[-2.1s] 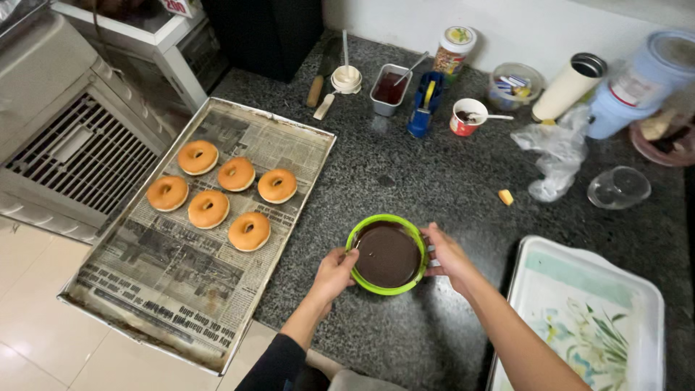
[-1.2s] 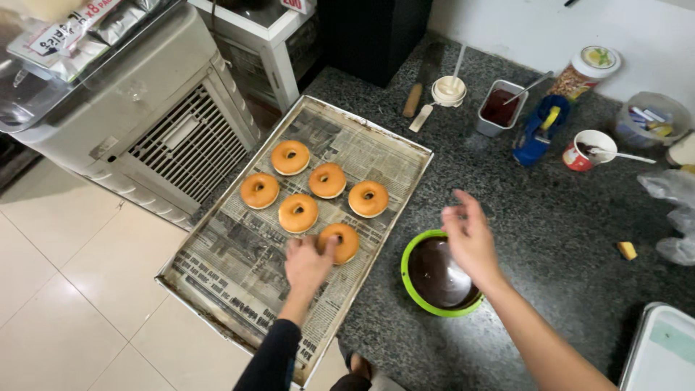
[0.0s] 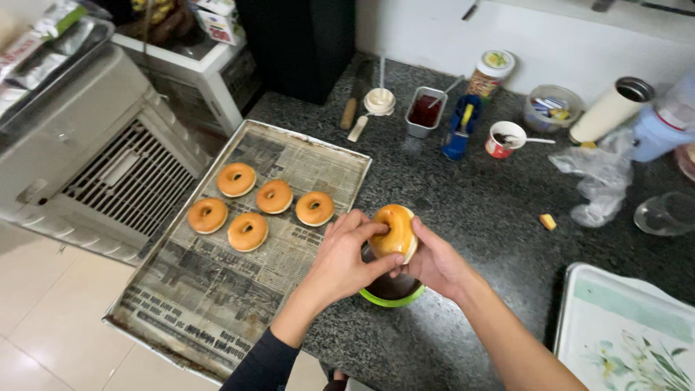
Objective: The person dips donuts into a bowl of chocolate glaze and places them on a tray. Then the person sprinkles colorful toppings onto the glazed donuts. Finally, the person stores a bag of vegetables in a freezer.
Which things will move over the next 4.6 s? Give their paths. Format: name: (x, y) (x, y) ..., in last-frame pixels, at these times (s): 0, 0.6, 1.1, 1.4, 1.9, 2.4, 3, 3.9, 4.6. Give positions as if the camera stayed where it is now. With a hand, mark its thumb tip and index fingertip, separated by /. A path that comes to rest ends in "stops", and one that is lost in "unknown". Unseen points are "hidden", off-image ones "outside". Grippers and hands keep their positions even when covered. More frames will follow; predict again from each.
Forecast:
ring donut: (393, 234) (391, 239) (397, 261) (398, 264) (398, 264) (399, 265) (400, 260) (350, 240) (270, 277)
left hand: (398, 263)/(384, 230) (401, 264)/(384, 237) (399, 288)/(394, 265) (402, 289)/(395, 268) (401, 289)/(394, 270) (401, 287)/(394, 270) (410, 281)/(398, 263) (326, 242)/(347, 241) (241, 293)/(254, 285)
right hand: (418, 218)/(386, 222) (447, 215)/(421, 222) (470, 233)/(452, 241) (469, 234)/(453, 241) (468, 236)/(451, 241) (466, 236)/(451, 242) (467, 237)/(451, 242) (422, 230)/(408, 224) (291, 263)/(281, 257)

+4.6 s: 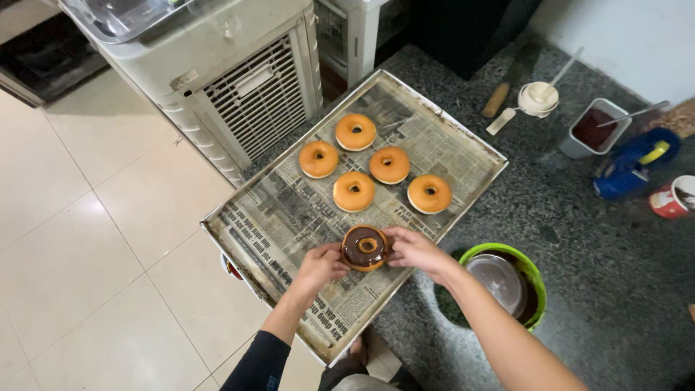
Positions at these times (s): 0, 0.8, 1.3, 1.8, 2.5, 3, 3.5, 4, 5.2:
ring donut: (353, 191) (359, 192) (408, 174) (542, 258) (535, 301) (521, 304) (518, 306) (547, 306) (523, 283)
left hand: (335, 251)/(346, 248) (355, 188)/(338, 184) (415, 187)/(398, 160) (563, 310)/(551, 257) (541, 337)/(533, 303) (519, 335)/(516, 307) (513, 336)/(510, 307) (546, 337)/(539, 310) (491, 266)/(518, 271)
right hand: (393, 245)/(382, 233) (420, 212)/(410, 205) (424, 192)/(432, 162) (580, 253)/(532, 236) (632, 308)/(602, 301) (614, 317)/(592, 313) (612, 317)/(592, 313) (613, 317)/(591, 313) (618, 322)/(603, 305)

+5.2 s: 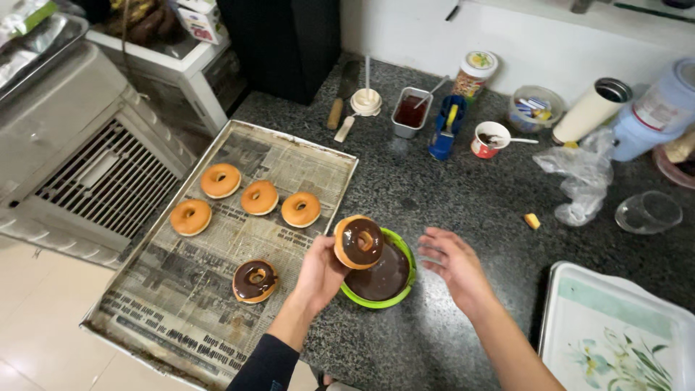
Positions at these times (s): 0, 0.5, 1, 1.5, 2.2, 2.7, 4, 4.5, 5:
ring donut: (358, 241) (263, 241) (196, 261) (206, 270) stops
ring donut: (191, 216) (191, 216) (191, 216) (191, 216) (189, 211) (292, 201) (370, 263) (379, 269) (378, 270)
left hand: (331, 240)/(354, 234) (231, 246)/(236, 244) (167, 273)/(178, 269) (158, 250)/(158, 247) (182, 207)/(158, 198) (291, 215)/(264, 172) (377, 291)/(367, 267) (384, 296)/(377, 273) (382, 297)/(374, 276)
right hand: (437, 239)/(429, 230) (302, 231)/(288, 221) (226, 243)/(217, 243) (237, 222)/(232, 221) (252, 202)/(253, 197) (305, 193)/(289, 194) (447, 235)/(433, 242) (451, 240)/(437, 247) (451, 240)/(437, 248)

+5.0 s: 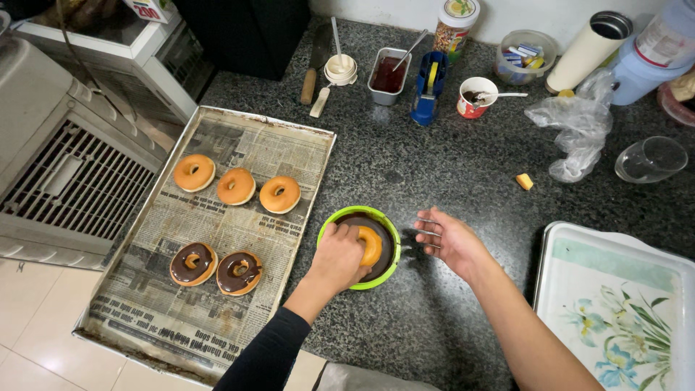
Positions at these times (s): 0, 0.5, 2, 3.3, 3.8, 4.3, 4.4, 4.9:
ring donut: (362, 245) (366, 235) (271, 225) (146, 258) stops
ring donut: (279, 194) (279, 194) (279, 194) (279, 194) (269, 186) (281, 184) (303, 188) (371, 212)
left hand: (367, 272)/(358, 252) (374, 262)/(363, 241) (238, 233)/(259, 222) (80, 261)/(83, 258) (160, 222)/(164, 214) (257, 214)/(248, 189) (291, 211)/(280, 192) (381, 238)/(366, 219)
right hand: (434, 208)/(421, 217) (434, 209)/(420, 216) (308, 216)/(294, 207) (179, 206)/(179, 200) (262, 210)/(250, 162) (282, 174)/(274, 163) (304, 185)/(296, 168) (410, 204)/(390, 189)

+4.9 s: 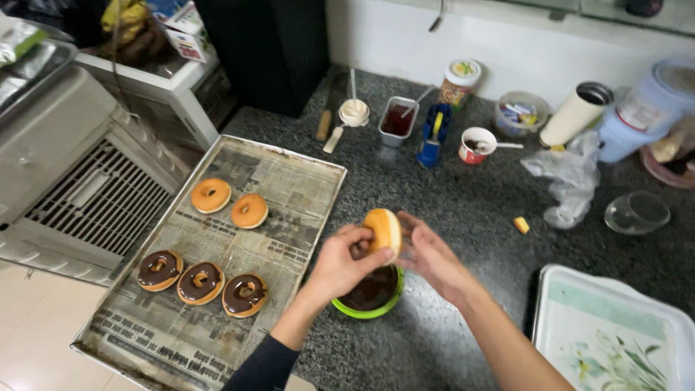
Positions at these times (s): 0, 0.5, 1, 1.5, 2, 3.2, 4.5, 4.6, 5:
ring donut: (381, 235) (367, 268) (373, 273) (373, 275) (372, 276) (357, 258) (276, 248) stops
left hand: (391, 255)/(377, 239) (372, 294)/(362, 275) (378, 296)/(367, 280) (377, 299)/(368, 282) (377, 295)/(367, 279) (345, 259)/(353, 256) (243, 229)/(242, 235) (229, 219)/(229, 223) (244, 198)/(229, 200)
right hand: (418, 228)/(399, 215) (441, 239)/(431, 243) (446, 246)/(438, 249) (450, 245)/(439, 250) (446, 249)/(439, 250) (433, 240)/(423, 241) (295, 232)/(292, 229) (295, 221)/(293, 218) (300, 201)/(294, 200)

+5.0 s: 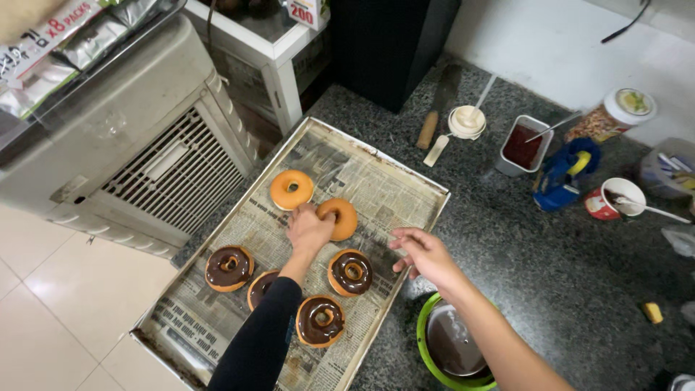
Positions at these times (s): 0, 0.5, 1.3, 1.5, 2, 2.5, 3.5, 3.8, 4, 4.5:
ring donut: (337, 219) (405, 244) (548, 349) (532, 351) (479, 352) (476, 351) (483, 353) (487, 360) (506, 355) (486, 348)
left hand: (333, 213)/(314, 209) (420, 242)/(390, 213) outside/(567, 378) outside/(542, 372) outside/(494, 374) outside/(487, 372) outside/(496, 376) outside/(506, 381) outside/(524, 372) outside/(495, 356)
right hand: (405, 240)/(395, 234) (397, 291)/(432, 216) (613, 375)/(552, 342) (593, 365)/(558, 338) (601, 359)/(575, 352) (605, 362)/(577, 356) (599, 361)/(573, 354) (599, 358)/(573, 350) stops

